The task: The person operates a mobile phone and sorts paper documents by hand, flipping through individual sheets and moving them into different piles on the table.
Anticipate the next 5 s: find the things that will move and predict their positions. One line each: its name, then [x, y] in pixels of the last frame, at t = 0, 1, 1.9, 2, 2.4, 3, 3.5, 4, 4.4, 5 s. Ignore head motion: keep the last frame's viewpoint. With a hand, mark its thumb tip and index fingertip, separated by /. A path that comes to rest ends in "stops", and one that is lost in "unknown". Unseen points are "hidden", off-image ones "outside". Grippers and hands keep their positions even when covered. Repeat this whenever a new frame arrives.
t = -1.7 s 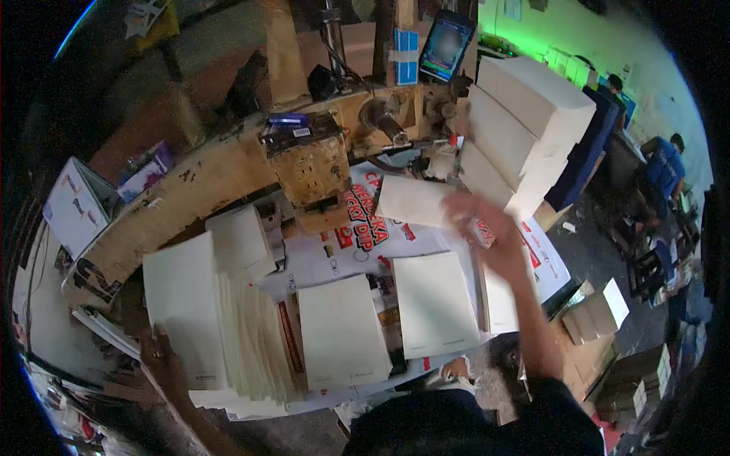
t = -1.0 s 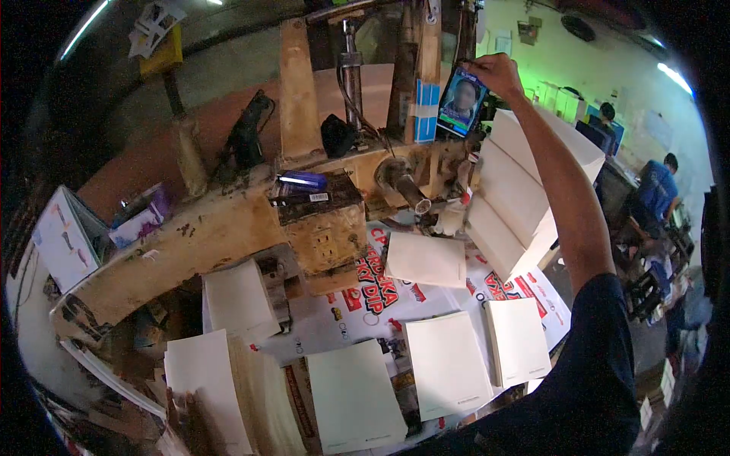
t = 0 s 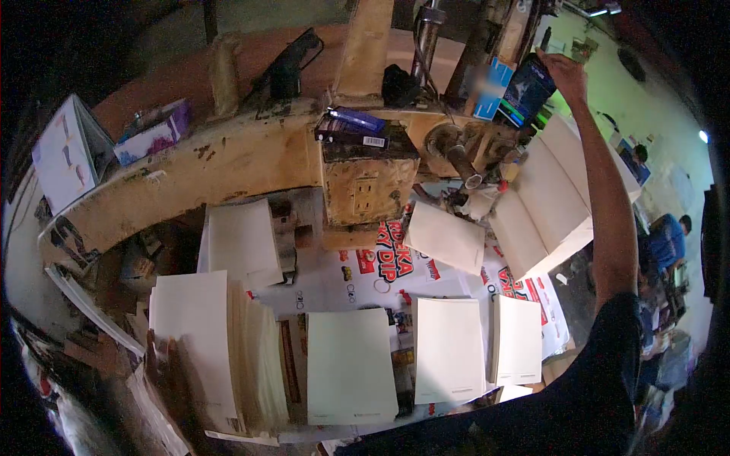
set of cream paper sheets: [519, 340] [519, 340] [525, 346] [528, 347] [525, 349] [455, 360] [437, 361] [338, 370] [352, 358] [350, 355]
cream paper sheet: [350, 366] [350, 366] [350, 366] [350, 366] [350, 366] [347, 361] [325, 357] hidden hidden hidden
left hand: [169, 341]/[150, 329] [165, 347]/[147, 335] [472, 393]/[468, 380] [469, 394]/[464, 380] [466, 384]/[459, 380] [399, 414]/[391, 398] [312, 397]/[310, 389] [336, 390]/[312, 364] [348, 379]/[325, 350] [338, 375]/[319, 350]
right hand: [537, 50]/[542, 53] [612, 71]/[602, 56] [549, 362]/[554, 361] [553, 362]/[555, 357] [549, 361]/[546, 355] [498, 376]/[500, 361] [465, 383]/[469, 367] [396, 393]/[389, 363] [569, 160]/[600, 128] [559, 114]/[569, 74]

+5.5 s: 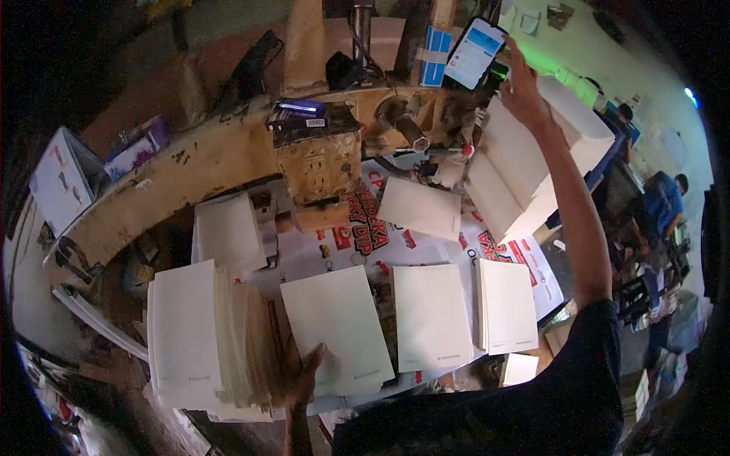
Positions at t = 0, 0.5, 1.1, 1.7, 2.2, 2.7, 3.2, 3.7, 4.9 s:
set of cream paper sheets: [336, 331] [337, 330] [334, 330] [480, 309] [603, 326] [557, 313] [513, 319] [436, 317] [265, 331]
cream paper sheet: [508, 306] [508, 306] [508, 306] [508, 306] [494, 298] [498, 294] hidden hidden hidden
left hand: [321, 347]/[302, 324] [320, 349]/[304, 329] [323, 346]/[302, 323] [471, 322]/[459, 302] [527, 341]/[526, 332] [531, 333]/[524, 332] [457, 353]/[449, 348] [427, 372]/[416, 357] [226, 344]/[202, 326]
right hand: [511, 76]/[510, 34] [502, 74]/[498, 29] [516, 82]/[514, 48] [522, 336]/[525, 315] [621, 344]/[626, 333] [581, 321]/[583, 308] [539, 323]/[540, 314] [480, 331]/[487, 308] [377, 371]/[373, 337]

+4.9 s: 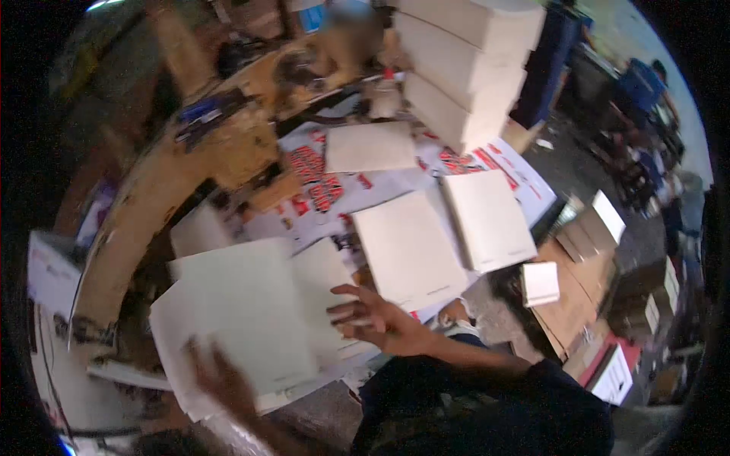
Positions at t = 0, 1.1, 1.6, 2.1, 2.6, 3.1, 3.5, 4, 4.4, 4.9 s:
set of cream paper sheets: [245, 319] [184, 343] stops
set of cream paper sheets: [490, 219] [499, 220] [464, 225] [407, 261] [314, 303] [321, 295] stops
cream paper sheet: [408, 251] [408, 245] [394, 241] hidden hidden hidden hidden hidden hidden hidden
cream paper sheet: [328, 291] [328, 291] [328, 291] [309, 296] hidden hidden hidden hidden hidden hidden
left hand: [214, 343]/[191, 334] [446, 287]/[434, 280] [399, 288]/[391, 281] [335, 339]/[328, 338] [287, 329]/[273, 328] [300, 315]/[278, 301] [304, 319]/[277, 314] [303, 321]/[274, 317] [306, 323]/[276, 321] [303, 319]/[280, 314]
right hand: [354, 326]/[340, 292] [528, 224]/[529, 217] [500, 233]/[507, 216] [433, 269]/[436, 239] [354, 319]/[340, 291] [391, 60]/[378, 10] outside outside outside outside

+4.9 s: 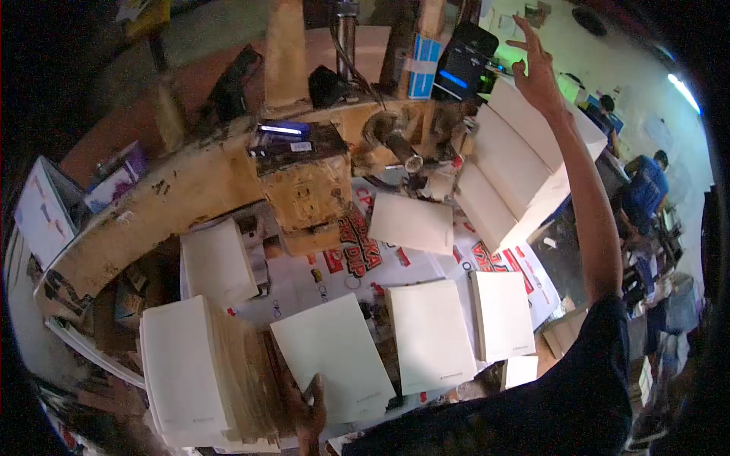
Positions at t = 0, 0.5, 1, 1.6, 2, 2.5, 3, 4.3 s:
set of cream paper sheets: [332, 359] [393, 338] [606, 312] [581, 304] [513, 321] [522, 312] [442, 336] [158, 350]
cream paper sheet: [431, 336] [431, 336] [431, 336] [431, 336] [433, 329] [423, 324] hidden hidden
left hand: [317, 378]/[290, 364] [378, 361]/[347, 339] [531, 349]/[528, 332] [529, 331]/[516, 337] [497, 371]/[493, 350] [445, 353]/[437, 353] [378, 411]/[371, 391] [132, 368]/[120, 352]
right hand: [522, 61]/[517, 20] [486, 319]/[455, 319] [619, 329]/[626, 317] [595, 315]/[599, 302] [543, 320]/[535, 314] [538, 321]/[537, 309] [486, 329]/[480, 320] [434, 343]/[430, 308]

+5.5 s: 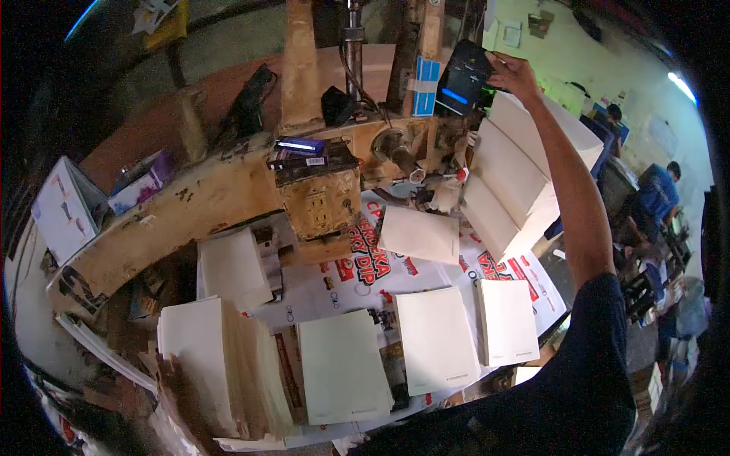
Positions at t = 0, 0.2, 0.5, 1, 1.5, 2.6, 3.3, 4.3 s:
set of cream paper sheets: [194, 363] [195, 361] [193, 359] [195, 360] [195, 360] [197, 363] [192, 358] [211, 364]
left hand: [175, 360]/[160, 352] [174, 365]/[165, 357] [171, 366]/[164, 357] [172, 361]/[164, 357] [166, 362]/[159, 351] [168, 357]/[158, 349] [173, 356]/[150, 348] [459, 367]/[451, 363]
right hand: [490, 53]/[487, 53] [489, 59]/[487, 54] [499, 59]/[489, 50] [491, 59]/[493, 47] [509, 74]/[507, 33] [477, 103]/[467, 58] [517, 263]/[524, 245] [539, 328]/[542, 324]

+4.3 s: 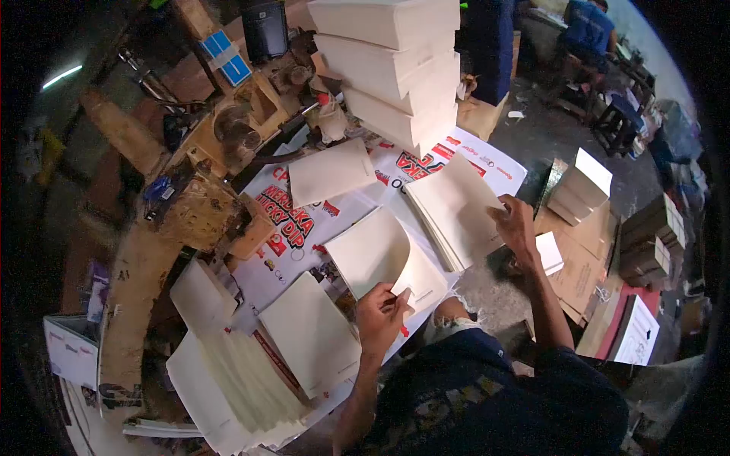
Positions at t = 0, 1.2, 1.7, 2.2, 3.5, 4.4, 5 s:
set of cream paper sheets: [459, 211] [369, 275] [296, 347] [449, 221] [476, 215] [395, 267] [391, 266]
cream paper sheet: [310, 334] [281, 341] hidden hidden hidden hidden hidden
left hand: [409, 291]/[402, 288] [273, 384]/[273, 370] [286, 365]/[253, 350] [405, 243]/[397, 228] [451, 285]/[434, 271] [390, 344]/[369, 326] [305, 379]/[302, 377]
right hand: [493, 208]/[496, 201] [400, 287]/[402, 256] [347, 347]/[328, 319] [492, 244]/[486, 233] [512, 203]/[504, 206] [435, 264]/[439, 244] [415, 277]/[419, 257]

